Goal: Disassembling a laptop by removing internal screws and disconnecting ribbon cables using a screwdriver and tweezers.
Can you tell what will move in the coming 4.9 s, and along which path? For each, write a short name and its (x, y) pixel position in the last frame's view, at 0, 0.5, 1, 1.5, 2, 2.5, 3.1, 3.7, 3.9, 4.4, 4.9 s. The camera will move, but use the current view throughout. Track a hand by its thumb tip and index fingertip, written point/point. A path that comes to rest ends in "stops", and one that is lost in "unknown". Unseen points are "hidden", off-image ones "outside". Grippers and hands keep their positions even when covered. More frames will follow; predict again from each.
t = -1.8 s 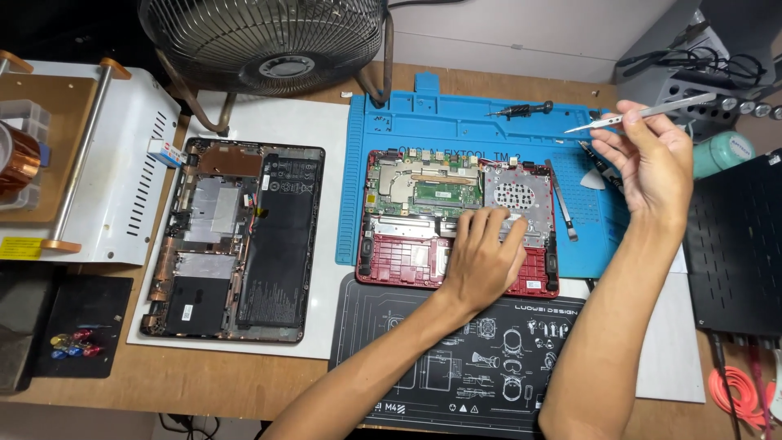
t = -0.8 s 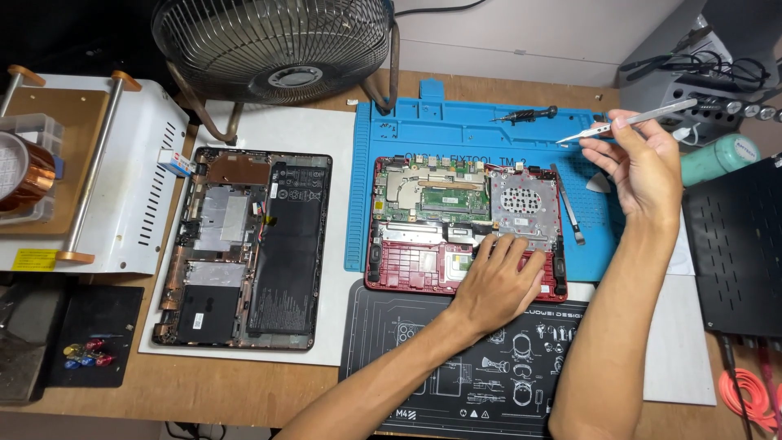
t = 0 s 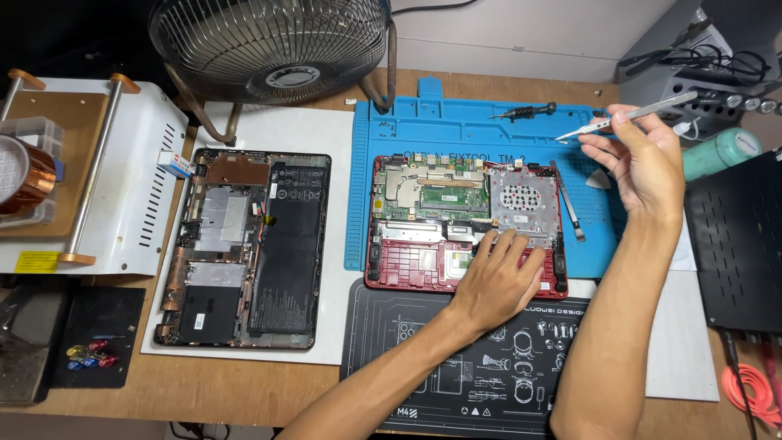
metal tweezers: (627, 116) (693, 98) (651, 207) (580, 230) (574, 233) (569, 231) (569, 230) (571, 230) (578, 224) (611, 209) (631, 215)
left hand: (539, 268)/(536, 254) (539, 270)/(536, 250) (547, 276)/(541, 262) (557, 291)/(555, 276) (555, 292)/(553, 276) (557, 290)/(553, 276) (559, 289)/(555, 273) (512, 252)/(519, 246) (511, 252)/(518, 246) (512, 272)/(512, 254) (512, 274)/(512, 254)
right hand: (617, 112)/(612, 111) (674, 96)/(668, 90) (654, 204)/(636, 193) (560, 229)/(562, 230) (556, 232)/(565, 242) (556, 234)/(565, 240) (555, 229)/(563, 231) (553, 227)/(565, 231) (567, 222)/(572, 224) (597, 216)/(602, 206) (613, 215)/(628, 211)

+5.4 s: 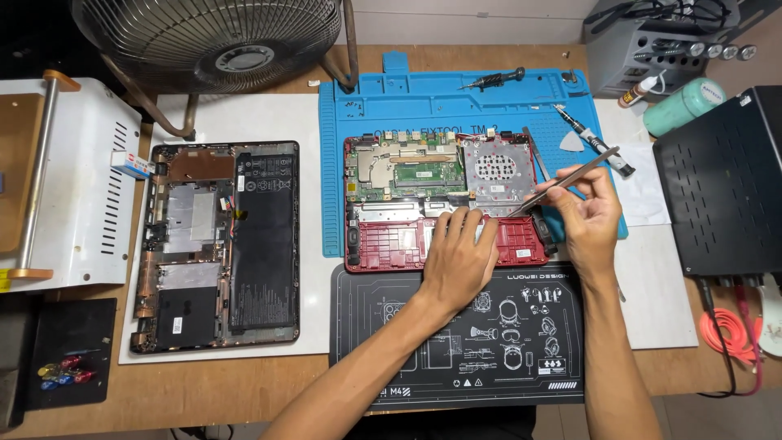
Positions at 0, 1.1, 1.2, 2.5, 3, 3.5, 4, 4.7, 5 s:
metal tweezers: (565, 182) (557, 182) (557, 182) (557, 182) (560, 181) (564, 182) (565, 182) (568, 181) (536, 194)
left hand: (488, 238)/(492, 226) (490, 239)/(491, 226) (489, 238)/(491, 226) (488, 239)/(492, 224) (489, 240)/(495, 223) (488, 238)/(492, 220) (489, 236)/(490, 217) (438, 230)/(441, 206) (450, 238)/(457, 223)
right hand: (553, 185)/(562, 173) (546, 186)/(556, 172) (546, 185)/(557, 172) (548, 184)/(558, 172) (551, 181)/(563, 171) (558, 179)/(571, 169) (560, 179)/(573, 170) (568, 180)/(578, 176) (523, 198)/(535, 188)

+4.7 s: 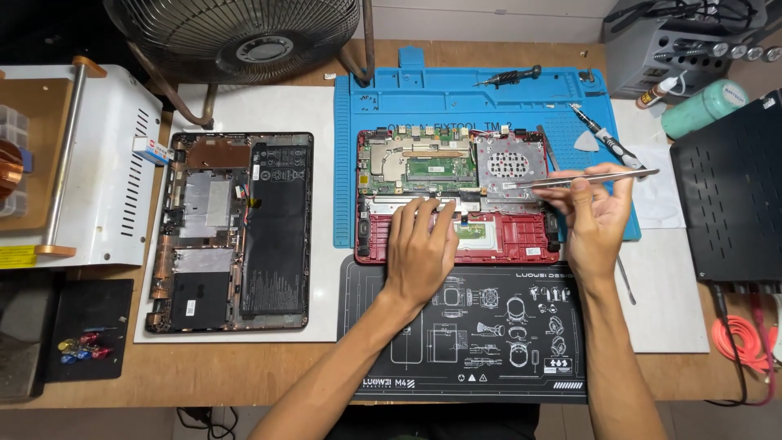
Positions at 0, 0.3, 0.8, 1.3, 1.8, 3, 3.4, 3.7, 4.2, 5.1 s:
metal tweezers: (580, 180) (547, 192) (542, 196) (543, 198) (571, 211) (531, 197) (543, 192) stops
left hand: (448, 225)/(452, 201) (459, 233)/(467, 219) (460, 234)/(465, 218) (458, 233)/(465, 218) (423, 204)/(430, 194) (423, 190)/(434, 189) (462, 236)/(457, 231) (462, 230)/(460, 225) (451, 249)/(460, 222) (442, 227)/(440, 226)
right hand: (580, 179)/(591, 176) (534, 195)/(547, 186) (522, 203)/(530, 194) (528, 202)/(535, 195) (543, 203)/(557, 202) (518, 195)/(523, 189) (535, 188)/(535, 181) stops

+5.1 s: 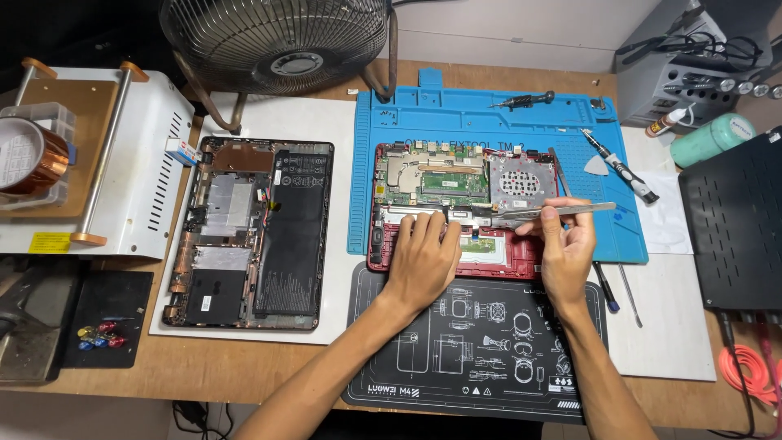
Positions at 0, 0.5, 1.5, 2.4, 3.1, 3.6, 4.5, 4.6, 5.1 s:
right hand: (550, 207)/(548, 201) (551, 208)/(546, 203) (549, 208)/(546, 201) (542, 210)/(539, 204) stops

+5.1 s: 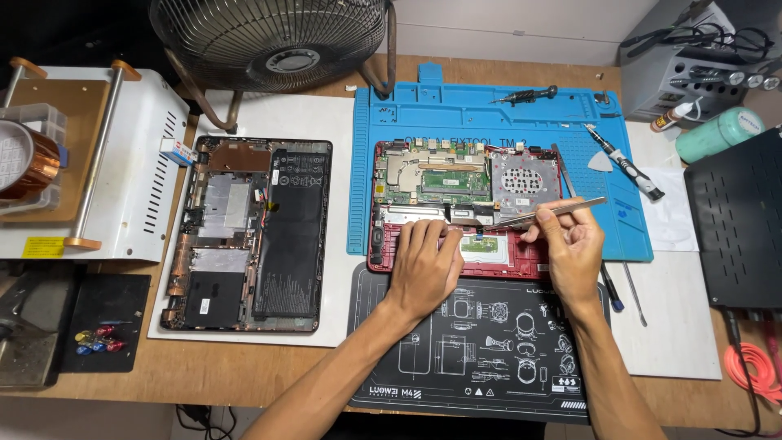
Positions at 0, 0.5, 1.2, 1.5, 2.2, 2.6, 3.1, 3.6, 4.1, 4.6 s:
metal tweezers: (549, 213) (552, 212) (555, 211) (554, 211) (558, 211) (561, 212) (573, 210) (642, 202) stops
black ribbon cable with white label: (464, 213) (465, 213) (466, 213) (465, 213) (466, 213) (468, 210) (480, 205) (550, 167) (544, 169) (544, 169)
right hand: (542, 208)/(539, 204) (546, 207)/(544, 204) (550, 207)/(548, 203) (547, 208)/(546, 204) (549, 208)/(549, 205) (553, 207)/(552, 204) (565, 203)/(565, 200) (644, 195)/(647, 201) (634, 193)/(638, 196) (634, 193)/(636, 196)

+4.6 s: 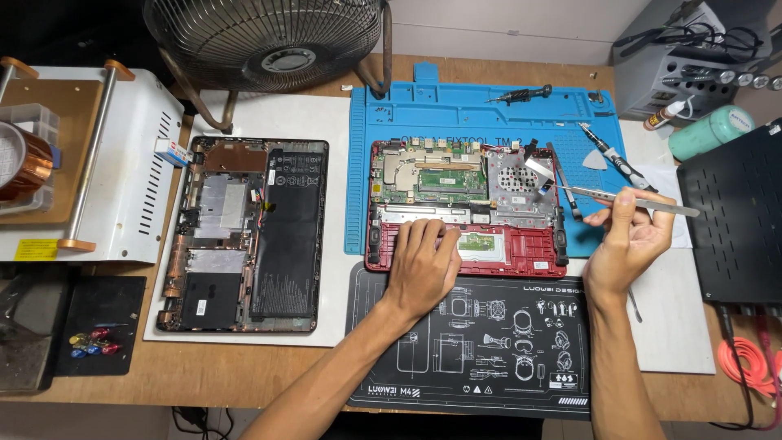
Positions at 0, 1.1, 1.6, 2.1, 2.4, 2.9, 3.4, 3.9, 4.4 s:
metal tweezers: (632, 200) (630, 200) (674, 207) (690, 209) (664, 204) (610, 209) (599, 211) (578, 207) (565, 206)
black ribbon cable with white label: (539, 167) (538, 169) (597, 169) (588, 165) stops
left hand: (451, 246)/(455, 234) (451, 245)/(455, 233) (452, 245)/(457, 233) (451, 247)/(456, 233) (450, 246)/(455, 233) (447, 243)/(450, 230) (440, 238)/(443, 227) (445, 238)/(449, 232) (474, 226)/(476, 207)
right hand: (628, 190)/(630, 193) (627, 190)/(628, 196) (682, 201)/(681, 206) (700, 204)/(696, 206) (669, 199)/(666, 197) (604, 202)/(607, 200) (592, 204)/(594, 203) (575, 201)/(566, 197) (547, 203)/(552, 196)

